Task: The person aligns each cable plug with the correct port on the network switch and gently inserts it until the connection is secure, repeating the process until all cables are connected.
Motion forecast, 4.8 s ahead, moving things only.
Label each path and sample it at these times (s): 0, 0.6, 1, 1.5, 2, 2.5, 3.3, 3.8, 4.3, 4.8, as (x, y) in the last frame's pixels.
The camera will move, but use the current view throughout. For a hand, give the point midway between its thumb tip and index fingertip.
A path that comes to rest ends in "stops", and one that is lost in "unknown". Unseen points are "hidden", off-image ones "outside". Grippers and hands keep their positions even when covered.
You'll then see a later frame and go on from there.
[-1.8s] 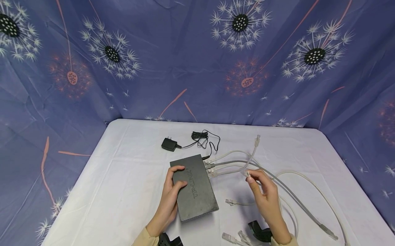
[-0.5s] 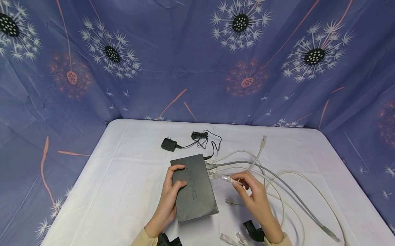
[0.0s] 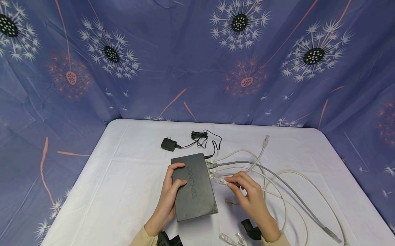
white ethernet cable: (304, 221) (303, 221) (303, 221) (302, 221) (301, 221) (300, 222) (297, 219) (296, 217) (292, 214) (287, 210)
right hand: (230, 183) (228, 184) (225, 184) (225, 184) (225, 184) (223, 185) (224, 181) (225, 178) (223, 176) (229, 177)

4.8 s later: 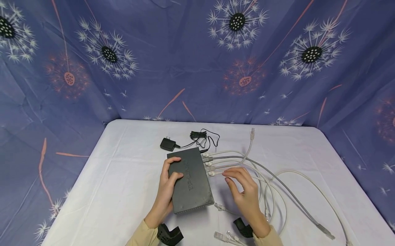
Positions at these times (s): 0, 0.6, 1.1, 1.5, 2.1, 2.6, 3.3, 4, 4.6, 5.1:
right hand: (227, 176) (241, 183) (251, 191) (258, 195) (265, 200) (271, 206) (267, 212) (268, 210) (261, 205) (258, 200)

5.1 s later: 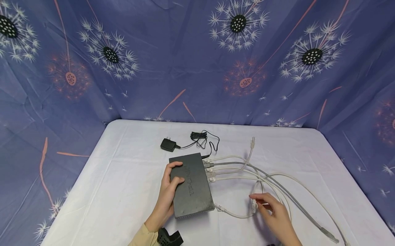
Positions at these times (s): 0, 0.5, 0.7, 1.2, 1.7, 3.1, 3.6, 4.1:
white ethernet cable: (303, 184) (297, 189) (297, 190) (296, 195) (293, 196) (286, 194) stops
right hand: (258, 201) (250, 199) (248, 196) (243, 190) (238, 189) (225, 190) stops

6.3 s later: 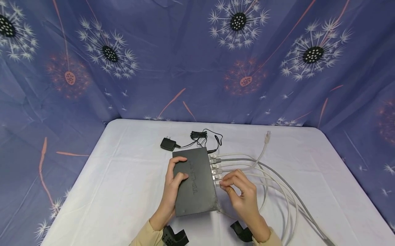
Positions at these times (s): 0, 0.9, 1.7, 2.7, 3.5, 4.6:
dark gray network switch: (194, 182) (198, 178) (201, 177) (198, 180) (197, 186) hidden
white ethernet cable: (286, 189) (278, 180) stops
left hand: (190, 168) (192, 166) (192, 164) (183, 167) (182, 175) unknown
right hand: (224, 185) (232, 181) (225, 190) (220, 191) (221, 194) unknown

